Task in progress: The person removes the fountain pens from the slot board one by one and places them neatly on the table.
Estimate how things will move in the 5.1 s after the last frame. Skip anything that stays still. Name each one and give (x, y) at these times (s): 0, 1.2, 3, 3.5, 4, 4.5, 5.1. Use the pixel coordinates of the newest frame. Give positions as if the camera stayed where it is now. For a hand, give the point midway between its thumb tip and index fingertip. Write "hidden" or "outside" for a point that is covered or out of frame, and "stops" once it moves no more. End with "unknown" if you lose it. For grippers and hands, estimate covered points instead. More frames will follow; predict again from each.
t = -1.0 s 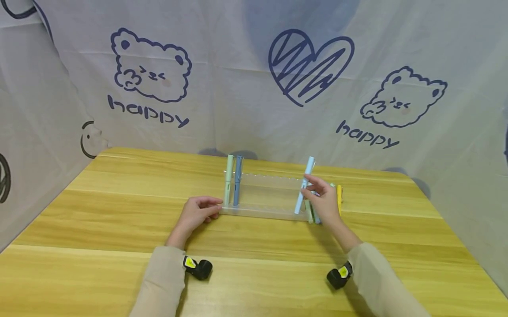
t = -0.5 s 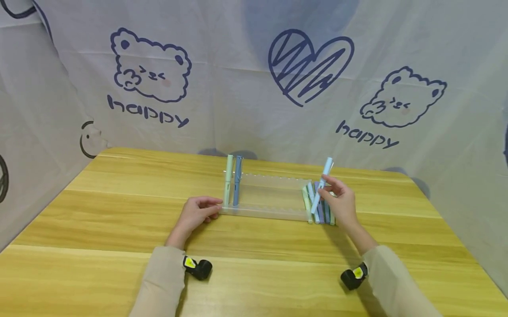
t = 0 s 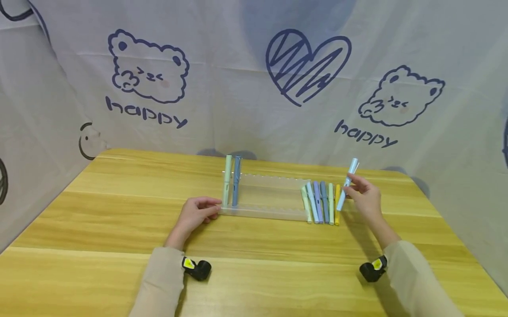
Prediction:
light blue fountain pen: (347, 184) (345, 206) stops
right hand: (339, 180) (339, 198) (305, 187) (288, 185) (269, 184) (253, 183) (242, 184)

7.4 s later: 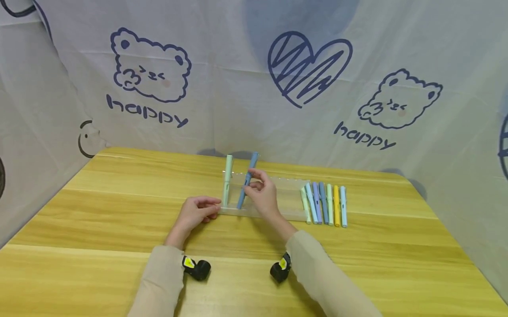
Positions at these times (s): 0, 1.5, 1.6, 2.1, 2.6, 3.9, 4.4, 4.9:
dark blue fountain pen: (248, 180) (284, 190) (287, 190) (304, 191) (323, 191) (351, 198) (352, 206) (351, 208)
right hand: (245, 178) (279, 186) (282, 186) (299, 187) (317, 185) (342, 191) (346, 197) (345, 199)

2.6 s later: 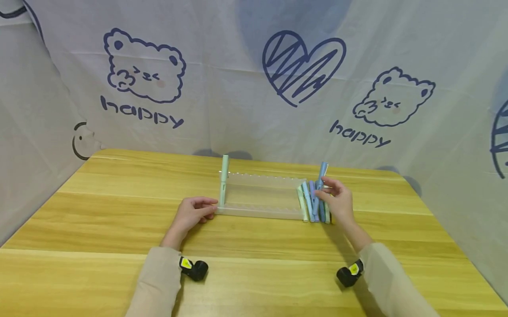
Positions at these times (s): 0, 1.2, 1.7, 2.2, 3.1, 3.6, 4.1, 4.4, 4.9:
dark blue fountain pen: (319, 189) (347, 196) (348, 205) stops
right hand: (313, 184) (338, 190) (342, 195) (341, 197) (344, 194) (335, 191) (323, 187) (317, 186) (304, 185)

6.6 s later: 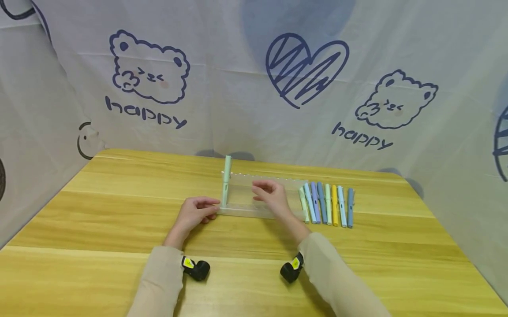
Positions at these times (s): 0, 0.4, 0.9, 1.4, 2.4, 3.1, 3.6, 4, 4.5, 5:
pale green fountain pen: (226, 181) (226, 181) (226, 181) (226, 181) (227, 182) (230, 180) (234, 179) (242, 179) (256, 180) (270, 181)
right hand: (251, 184) (242, 184) (234, 184) (227, 185) (222, 184) (226, 182) (230, 179) (239, 178) (252, 179) (265, 180)

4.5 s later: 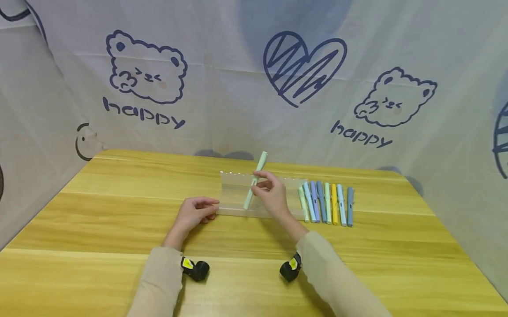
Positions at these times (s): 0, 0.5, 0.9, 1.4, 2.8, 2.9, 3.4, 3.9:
pale green fountain pen: (255, 180) (268, 181) (280, 181) (296, 181) (352, 185) (353, 187) (359, 194) (360, 203)
right hand: (251, 179) (264, 179) (275, 179) (290, 179) (344, 181) (346, 182) (350, 188) (355, 197)

